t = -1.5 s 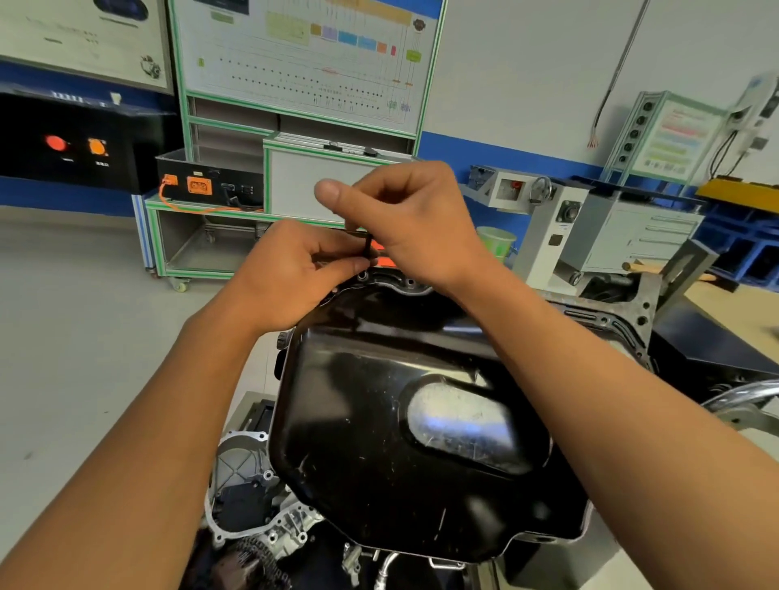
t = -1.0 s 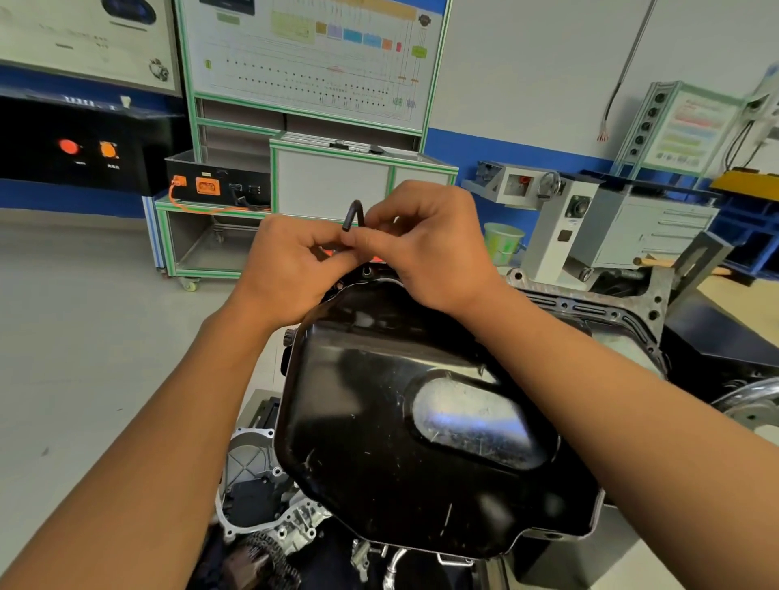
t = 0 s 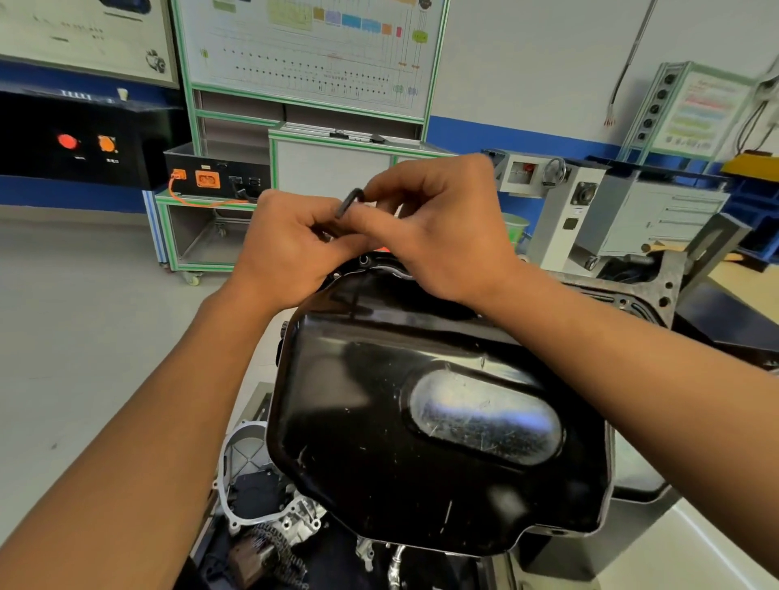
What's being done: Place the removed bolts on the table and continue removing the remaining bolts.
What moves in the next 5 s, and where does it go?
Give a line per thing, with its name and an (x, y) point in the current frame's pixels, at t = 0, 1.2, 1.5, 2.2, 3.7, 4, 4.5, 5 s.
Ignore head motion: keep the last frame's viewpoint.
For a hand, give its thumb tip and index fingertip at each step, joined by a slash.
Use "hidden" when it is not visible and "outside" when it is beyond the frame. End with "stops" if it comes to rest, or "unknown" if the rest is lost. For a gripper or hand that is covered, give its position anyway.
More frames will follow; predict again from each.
black L-shaped hex key: (353, 204) (352, 205) (354, 202) (358, 197) (366, 183) (336, 208) (360, 207) (352, 212)
left hand: (379, 230)/(374, 225) (372, 233)/(381, 230) (375, 231)/(355, 242) (376, 219)/(363, 231) (375, 233)/(372, 210) (334, 252)/(363, 218) (361, 244)/(370, 248) (372, 232)/(388, 243)
right hand: (347, 203)/(363, 205) (347, 215)/(360, 204) (339, 211)/(364, 227) (344, 211)/(360, 206) (347, 190)/(368, 210) (342, 205)/(359, 226) (342, 214)/(348, 227) (348, 221)/(331, 207)

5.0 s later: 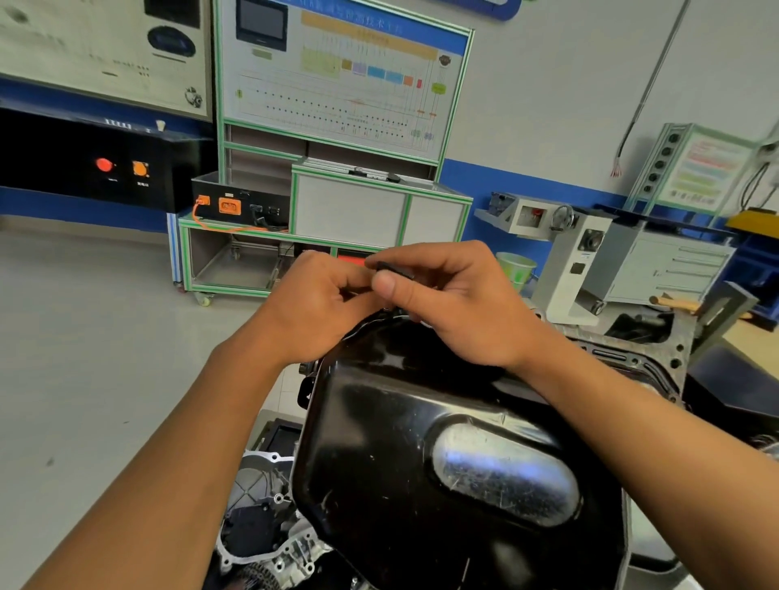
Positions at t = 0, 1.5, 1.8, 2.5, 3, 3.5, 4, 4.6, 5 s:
black L-shaped hex key: (385, 268) (387, 273) (394, 291) (419, 287) (532, 255) outside outside outside outside
small steel bolt: hidden hidden hidden (371, 306) (366, 276) hidden hidden outside outside
left hand: (401, 286)/(416, 297) (393, 300)/(403, 308) (371, 305)/(406, 305) (372, 311)/(407, 288) (352, 287)/(370, 254) outside outside outside outside
right hand: (381, 276)/(366, 263) (344, 242)/(391, 288) (375, 218)/(406, 270) (446, 217)/(453, 275) (581, 218)/(577, 266) outside outside outside outside

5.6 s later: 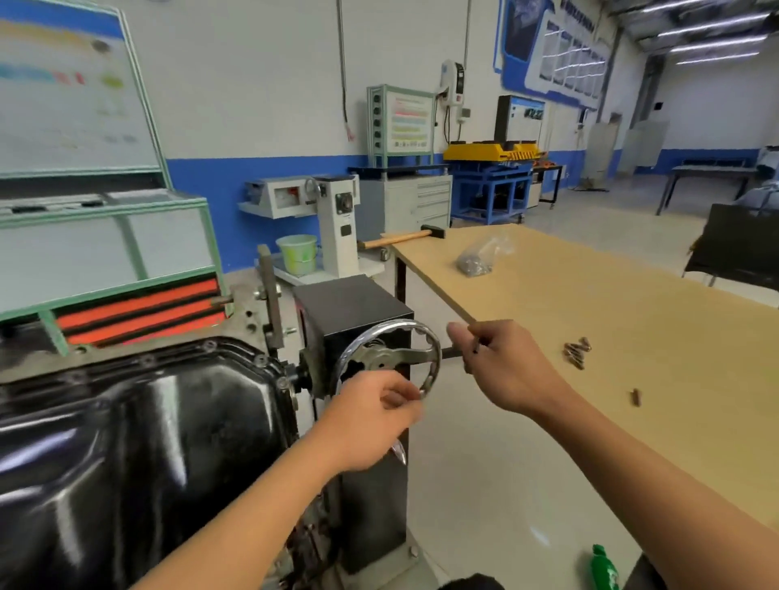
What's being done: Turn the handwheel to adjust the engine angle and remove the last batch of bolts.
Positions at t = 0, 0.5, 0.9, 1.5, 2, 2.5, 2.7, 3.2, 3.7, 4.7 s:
black L-shaped hex key: (460, 350) (488, 439) (514, 522) hidden hidden hidden hidden hidden (436, 397) (411, 442)
chrome handwheel: (385, 361) (385, 361) (385, 361) (388, 370) (373, 375) (385, 370) (367, 377) (388, 368) (375, 371) (370, 375)
engine with black oil pan: (110, 474) (110, 474) (110, 474) (110, 474) outside outside outside outside outside outside
left hand: (424, 402)/(427, 396) (482, 422)/(484, 424) (371, 479)/(377, 460) outside outside outside outside outside outside outside
right hand: (449, 324)/(460, 366) (506, 372)/(495, 405) (416, 407)/(430, 441) (380, 432)/(380, 436) (375, 337)/(393, 360) (390, 429)/(396, 447) (353, 359)/(376, 399) (403, 426)/(414, 450) (392, 301)/(385, 339) (358, 369)/(356, 389)

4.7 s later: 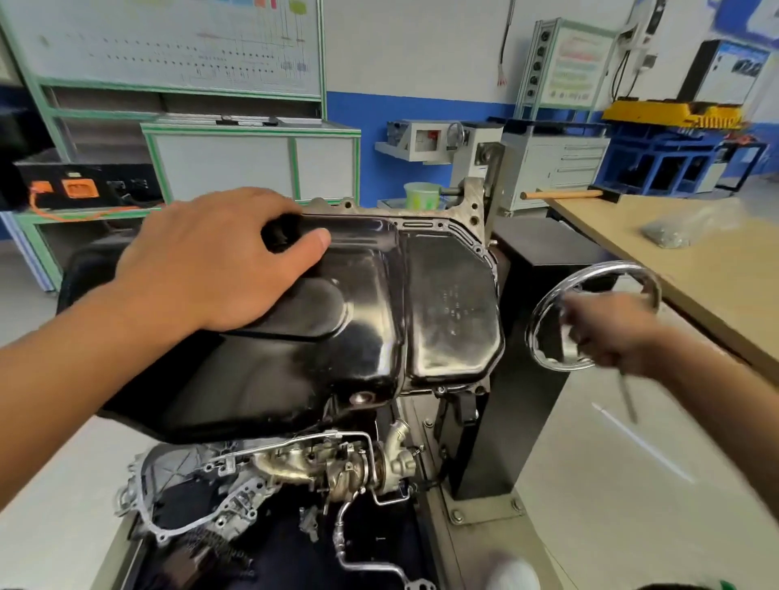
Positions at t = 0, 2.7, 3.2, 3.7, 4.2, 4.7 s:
black L-shaped hex key: (627, 394) (652, 399) (691, 412) (686, 467) (609, 418) (676, 447)
chrome handwheel: (590, 315) (573, 302) (593, 312) (597, 316) (618, 314) (600, 316)
engine with black oil pan: (304, 341) (294, 295) (313, 298) (319, 303) (328, 305) (331, 301)
left hand: (328, 227)/(306, 210) (336, 211)/(339, 134) (338, 164)/(338, 122) (341, 125)/(335, 112) (349, 119)/(325, 107) (360, 162)/(326, 124)
right hand: (567, 308)/(569, 325) (599, 277)/(589, 315) (678, 325)/(666, 343) (611, 370)/(622, 402) (583, 308)/(568, 330) (646, 339)/(643, 379)

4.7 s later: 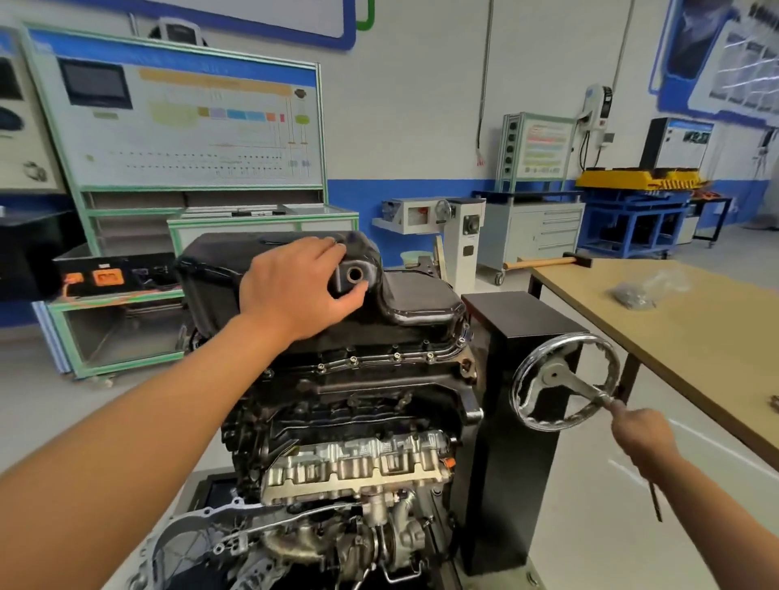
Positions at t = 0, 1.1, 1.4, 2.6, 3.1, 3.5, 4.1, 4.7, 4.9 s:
black L-shaped hex key: (655, 499) (622, 540) (625, 503) (586, 564) (562, 559) (597, 547) (618, 560) (638, 571) (600, 500)
chrome handwheel: (565, 381) (563, 382) (562, 381) (561, 380) (563, 381) (560, 379) (562, 381) (563, 382) (543, 379)
engine with black oil pan: (341, 383) (338, 381) (338, 376) (340, 375) (342, 375) (339, 375) (332, 380) (334, 384) (337, 364)
left hand: (360, 279)/(334, 251) (357, 258)/(340, 241) (357, 252)/(342, 235) (355, 240)/(342, 242) (354, 238)/(343, 225) (357, 237)/(336, 220) (359, 251)/(336, 227) (360, 249)/(333, 226) (363, 258)/(332, 232)
right hand: (613, 398)/(617, 434) (576, 442)/(573, 468) (625, 425)/(622, 434) (546, 463)/(562, 474) (539, 445)/(540, 467) (540, 433)/(548, 467) (577, 429)/(573, 456) (573, 428)/(579, 476) (580, 425)/(597, 456)

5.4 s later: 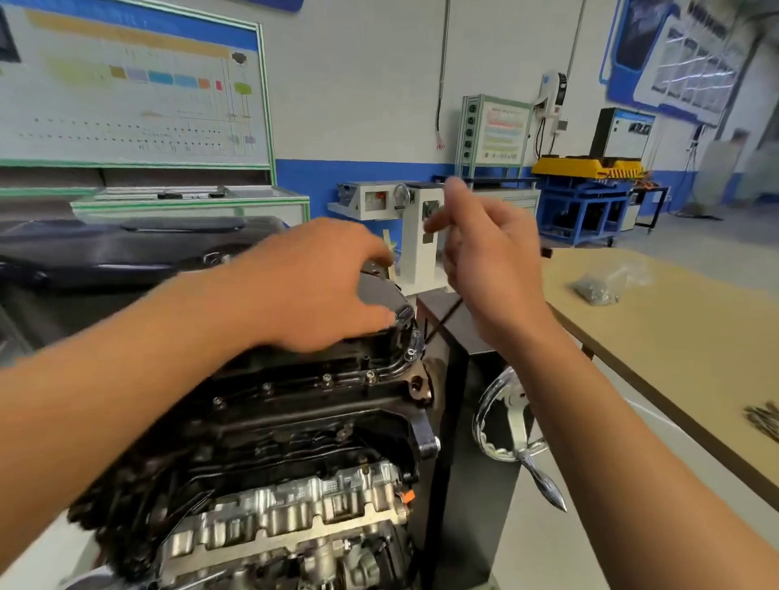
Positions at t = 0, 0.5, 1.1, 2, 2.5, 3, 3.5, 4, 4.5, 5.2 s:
black L-shaped hex key: (448, 316) (427, 299) (373, 300) outside outside (12, 344) (22, 348) (24, 337) (27, 327) (21, 328)
left hand: (402, 304)/(397, 258) (429, 309)/(426, 322) (368, 328)/(384, 321) (55, 373)/(20, 370) (32, 384)/(24, 357) (42, 367)/(42, 351) (51, 375)/(72, 355) (59, 373)/(53, 370) (48, 375)/(57, 358) (44, 368)/(49, 351)
right hand: (449, 180)/(424, 234) (406, 195)/(394, 248) (320, 210)/(335, 249) outside (20, 369)/outside (54, 369)/(18, 366) outside/(10, 325) (13, 357)/(8, 364) outside outside

